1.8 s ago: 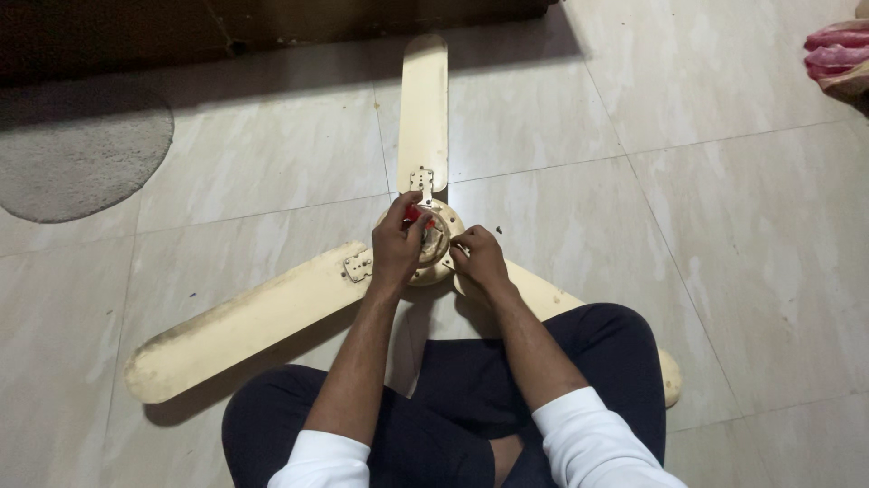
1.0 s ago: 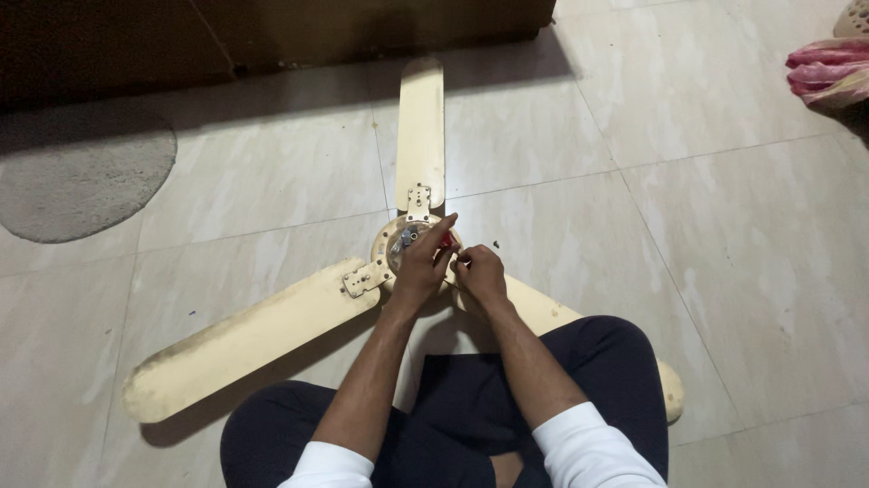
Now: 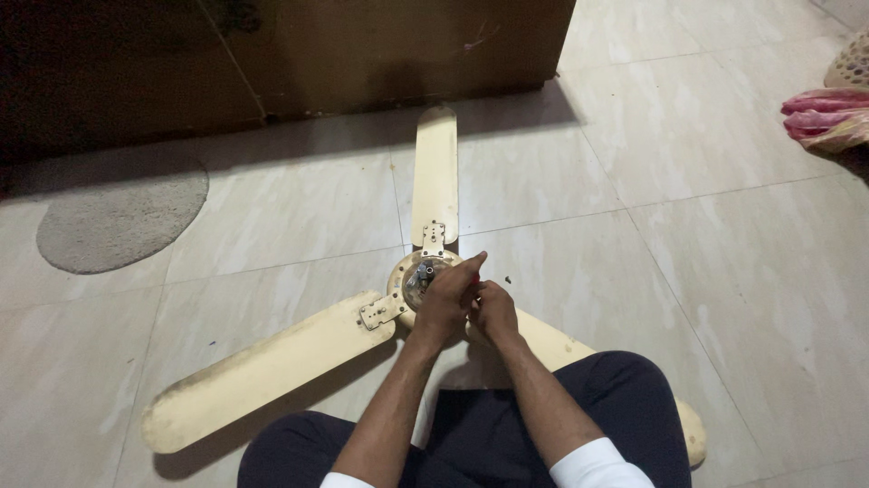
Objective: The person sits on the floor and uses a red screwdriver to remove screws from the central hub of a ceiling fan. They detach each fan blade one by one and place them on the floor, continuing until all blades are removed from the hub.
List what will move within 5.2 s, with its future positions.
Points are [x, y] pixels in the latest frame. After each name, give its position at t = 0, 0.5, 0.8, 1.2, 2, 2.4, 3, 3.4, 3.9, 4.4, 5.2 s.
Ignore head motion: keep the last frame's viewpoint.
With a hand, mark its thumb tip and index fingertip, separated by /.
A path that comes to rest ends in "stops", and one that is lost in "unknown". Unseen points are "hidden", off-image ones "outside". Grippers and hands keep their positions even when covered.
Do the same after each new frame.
red-handled screwdriver: [477, 286] [480, 279] [481, 280] [483, 281] [486, 283] [479, 278] [470, 271] [475, 277] [468, 269] [472, 284] [476, 289]
left hand: [477, 287]/[484, 254] [483, 286]/[481, 243] [470, 293]/[487, 255] [485, 293]/[498, 262] [499, 282]/[476, 282] [486, 289]/[498, 261] [485, 273]/[464, 269] [493, 278]/[473, 264] [469, 278]/[474, 259] [485, 276]/[467, 278] [501, 287]/[470, 281]
right hand: [471, 304]/[467, 302] [469, 303]/[476, 300] [469, 305]/[469, 298] [463, 296]/[472, 296] [464, 286]/[468, 295] [462, 297]/[466, 291] [462, 299]/[465, 296] [475, 275]/[462, 296] [469, 295]/[466, 291] [461, 289]/[468, 304] [466, 284]/[468, 301]

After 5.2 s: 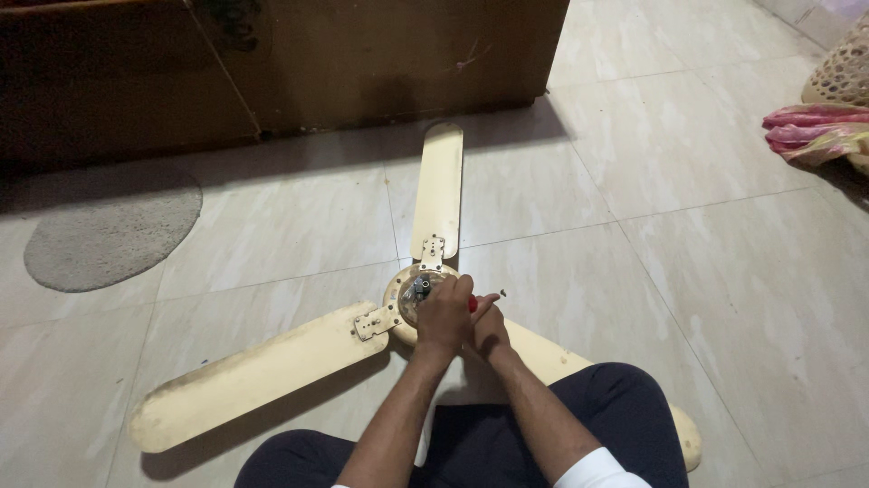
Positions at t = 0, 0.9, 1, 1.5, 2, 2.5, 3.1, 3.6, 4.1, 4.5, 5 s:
left hand: [497, 301]/[467, 295] [493, 301]/[468, 297] [493, 301]/[470, 284] [474, 304]/[486, 282] [480, 315]/[495, 282] [490, 300]/[464, 293] [487, 300]/[465, 285] [479, 311]/[495, 279] [474, 292]/[466, 273] [477, 294]/[465, 273] [475, 305]/[491, 274]
right hand: [462, 299]/[464, 316] [459, 304]/[463, 312] [465, 295]/[461, 311] [464, 314]/[462, 311] [456, 314]/[457, 309] [461, 303]/[466, 318] [458, 317]/[463, 315] [456, 306]/[457, 305] [469, 296]/[461, 310] [462, 313]/[464, 314] [458, 310]/[461, 309]

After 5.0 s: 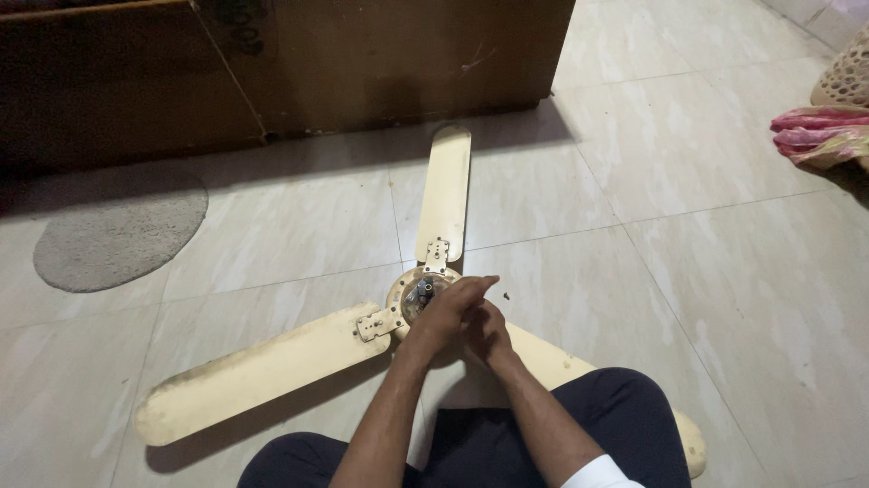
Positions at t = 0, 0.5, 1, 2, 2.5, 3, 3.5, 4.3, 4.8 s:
red-handled screwdriver: [465, 297] [468, 295] [475, 293] [476, 294] [477, 295] hidden hidden [450, 292] [436, 313]
left hand: [478, 309]/[494, 278] [491, 301]/[463, 289] [475, 305]/[481, 275] [487, 300]/[477, 268] [492, 300]/[482, 282] [480, 292]/[482, 270] [486, 296]/[464, 283] [476, 282]/[461, 282] [446, 285]/[438, 284]
right hand: [461, 313]/[464, 313] [464, 311]/[467, 322] [462, 320]/[463, 314] [467, 318]/[464, 322] [460, 312]/[465, 313] [467, 312]/[464, 317] [462, 323]/[463, 314] [469, 315]/[468, 311] [487, 303]/[494, 305]

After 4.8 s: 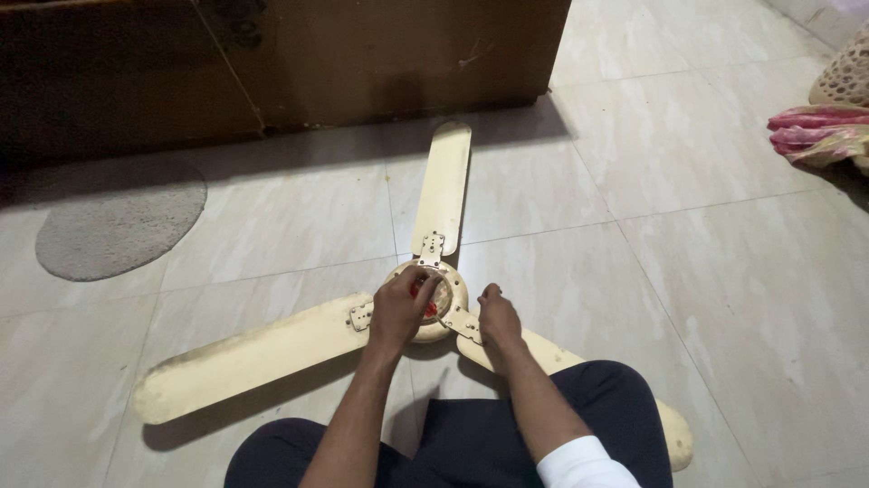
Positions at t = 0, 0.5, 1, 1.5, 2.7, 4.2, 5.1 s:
red-handled screwdriver: [426, 305] [431, 319] [429, 323] [434, 327] [436, 341] [523, 367] [519, 356]
cream fan blade: [561, 361] [561, 361] [561, 361] [561, 361] [588, 365] [565, 278] [557, 257]
left hand: [437, 277]/[429, 276] [433, 295]/[427, 294] [434, 294]/[427, 293] [438, 300]/[430, 299] [433, 290]/[432, 295] [550, 325]/[542, 322] [545, 293]/[540, 280]
right hand: [481, 297]/[487, 299] [500, 299]/[501, 300] [516, 300]/[518, 299] [499, 307]/[495, 300] [487, 325]/[498, 291] [573, 268]/[572, 262] [544, 297]/[557, 265]

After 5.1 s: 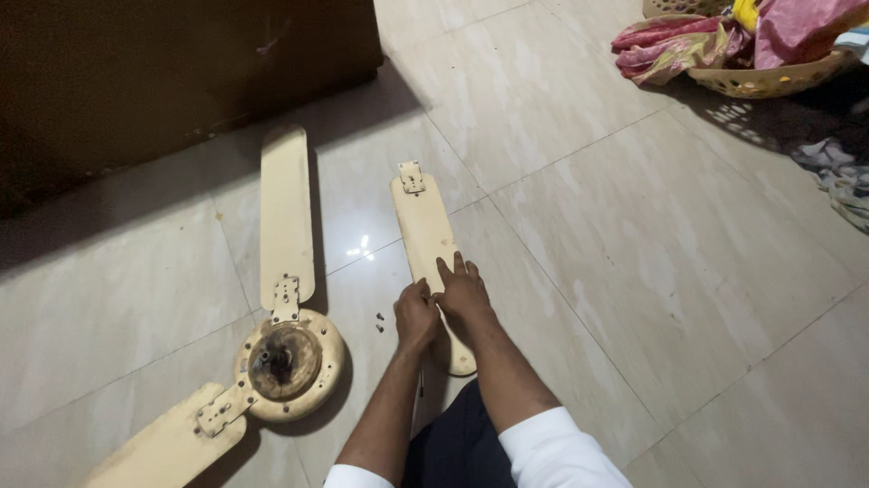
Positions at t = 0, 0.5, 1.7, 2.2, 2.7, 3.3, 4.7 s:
red-handled screwdriver: [422, 373] [353, 338] [328, 325] [320, 336] [316, 339] [323, 343] [366, 331]
cream ceiling fan: [289, 365] [289, 365] [290, 361] [286, 367] [284, 369] [285, 376] [293, 392]
cream fan blade: [432, 258] [423, 288] stops
left hand: [432, 295]/[425, 282] [321, 286]/[332, 278] [309, 349]/[276, 328] [312, 360]/[280, 335] [319, 365]/[273, 335] [319, 385]/[280, 338] [341, 384]/[341, 378]
right hand: [435, 299]/[440, 259] [357, 300]/[345, 306] [336, 343]/[332, 329] [332, 353]/[336, 344] [329, 356]/[329, 346] [337, 358]/[340, 347] [348, 348]/[355, 349]

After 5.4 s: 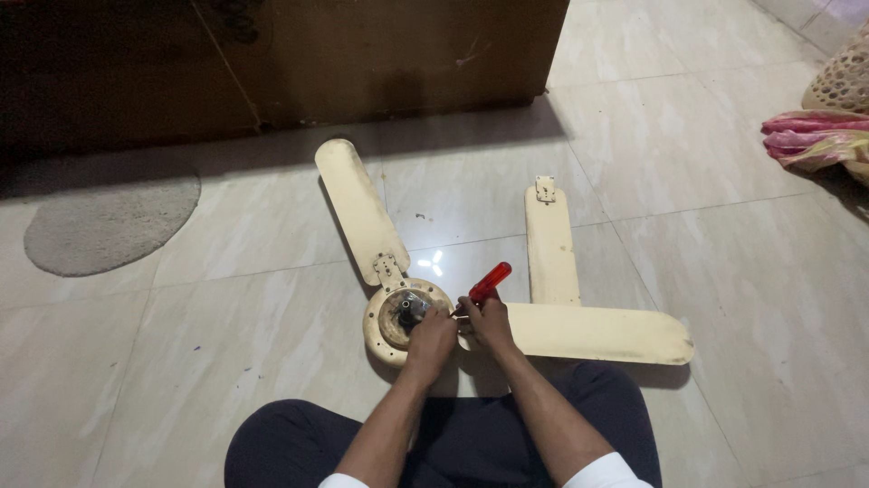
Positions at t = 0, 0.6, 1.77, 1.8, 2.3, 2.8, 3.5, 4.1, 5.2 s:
red-handled screwdriver: [486, 286] [476, 292] [453, 288] [452, 287] [448, 285] [445, 276] [443, 278] hidden [445, 281]
left hand: [448, 328]/[447, 330] [441, 328]/[442, 324] [446, 320]/[440, 314] [445, 320]/[440, 313] [438, 313]/[439, 307] [444, 287]/[440, 250] [456, 272]/[436, 266] [453, 285]/[460, 260] [463, 278]/[438, 270]
right hand: [462, 300]/[461, 306] [456, 306]/[465, 303] [446, 308]/[450, 295] [446, 308]/[450, 294] [445, 300]/[445, 292] [447, 301]/[445, 291] [443, 306]/[447, 307] stops

